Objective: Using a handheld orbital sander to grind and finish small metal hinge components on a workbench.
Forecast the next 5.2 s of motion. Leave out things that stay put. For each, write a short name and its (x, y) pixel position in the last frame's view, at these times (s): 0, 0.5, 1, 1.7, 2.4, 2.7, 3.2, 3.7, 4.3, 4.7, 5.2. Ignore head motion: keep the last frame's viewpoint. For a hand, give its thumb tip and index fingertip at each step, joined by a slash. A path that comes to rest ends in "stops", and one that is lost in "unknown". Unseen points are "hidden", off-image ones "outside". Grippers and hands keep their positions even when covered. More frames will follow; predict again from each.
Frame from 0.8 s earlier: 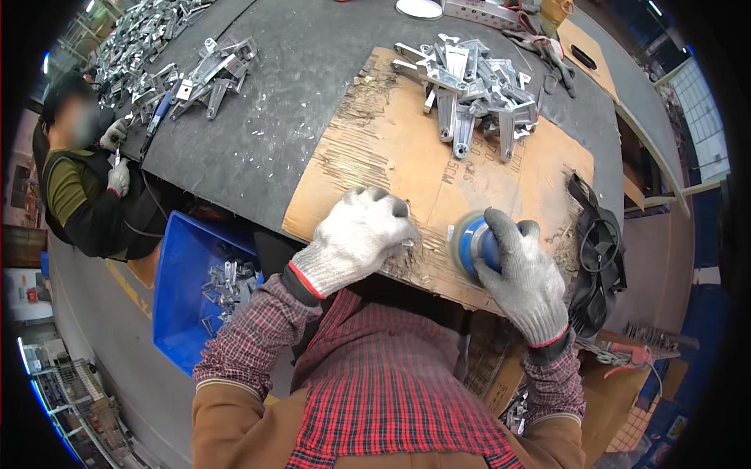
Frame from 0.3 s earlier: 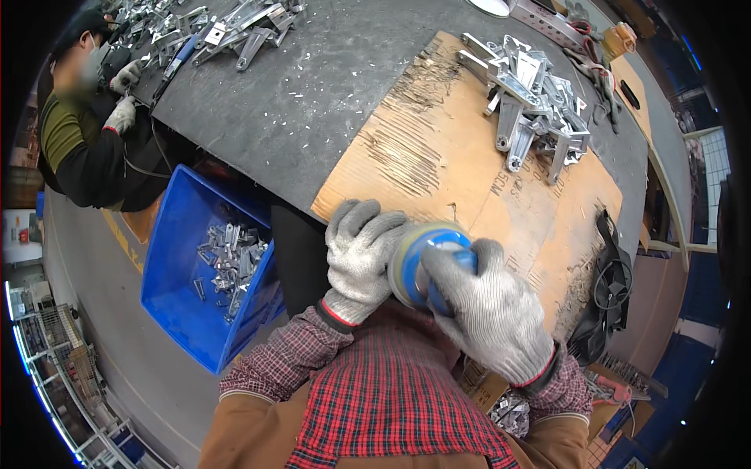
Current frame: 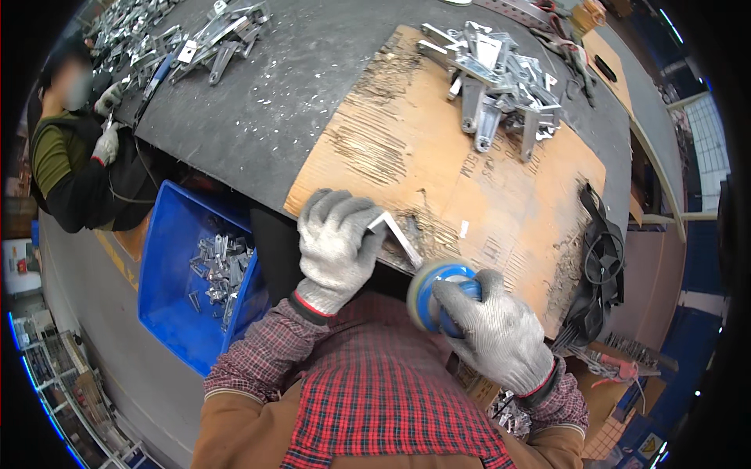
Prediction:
blue orbital sander: (444, 298) (484, 250) (401, 251) (471, 257) (478, 249) (489, 241) (426, 272) (439, 265) (464, 240) (435, 252) (430, 231)
metal hinge bracket: (395, 236) (394, 236) (363, 234) hidden hidden hidden hidden hidden hidden hidden hidden
metal hinge bracket: (222, 61) (222, 61) (222, 61) (222, 61) (240, 59) (399, 251) (393, 268) (403, 274) (402, 275) (391, 241) (379, 230)
left hand: (375, 229)/(380, 210) (377, 233)/(384, 212) (362, 240)/(366, 222) (481, 88)/(469, 64) (251, 85)/(252, 81) (383, 266)/(388, 261) (400, 279)/(383, 283) (409, 288)/(396, 288) (394, 291)/(398, 271) (374, 258)/(385, 221) (376, 259)/(385, 222)
right hand: (455, 331)/(439, 286) (480, 275)/(499, 224) (422, 294)/(400, 237) (473, 282)/(484, 234) (479, 270)/(491, 226) (488, 266)/(504, 218) (439, 307)/(414, 255) (447, 306)/(428, 255) (470, 259)/(479, 207) (450, 281)/(443, 226) (441, 264)/(432, 214)

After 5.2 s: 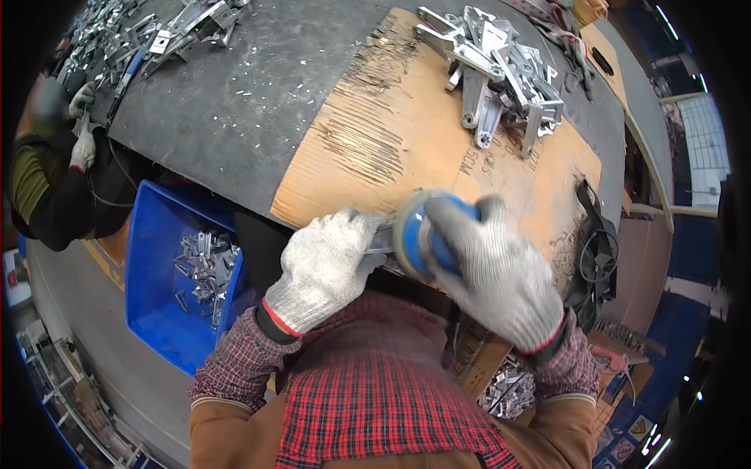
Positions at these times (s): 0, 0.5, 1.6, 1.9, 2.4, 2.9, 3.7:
blue orbital sander: (432, 234) (476, 231) (460, 282) (480, 265) (374, 235) (445, 264) (500, 238)
metal hinge bracket: (380, 238) (407, 245) (436, 249) (445, 242) (418, 246) (394, 249) (429, 183)
left hand: (371, 259)/(380, 220) (373, 248)/(377, 212) (373, 217)/(391, 189) (405, 232)/(421, 210) (353, 230)/(357, 208) (352, 225)/(352, 207) (421, 137)/(418, 130)
right hand: (443, 268)/(435, 217) (477, 253)/(486, 202) (463, 316)/(456, 273) (482, 292)/(499, 243) (405, 280)/(378, 220) (451, 298)/(450, 247) (503, 258)/(527, 205)

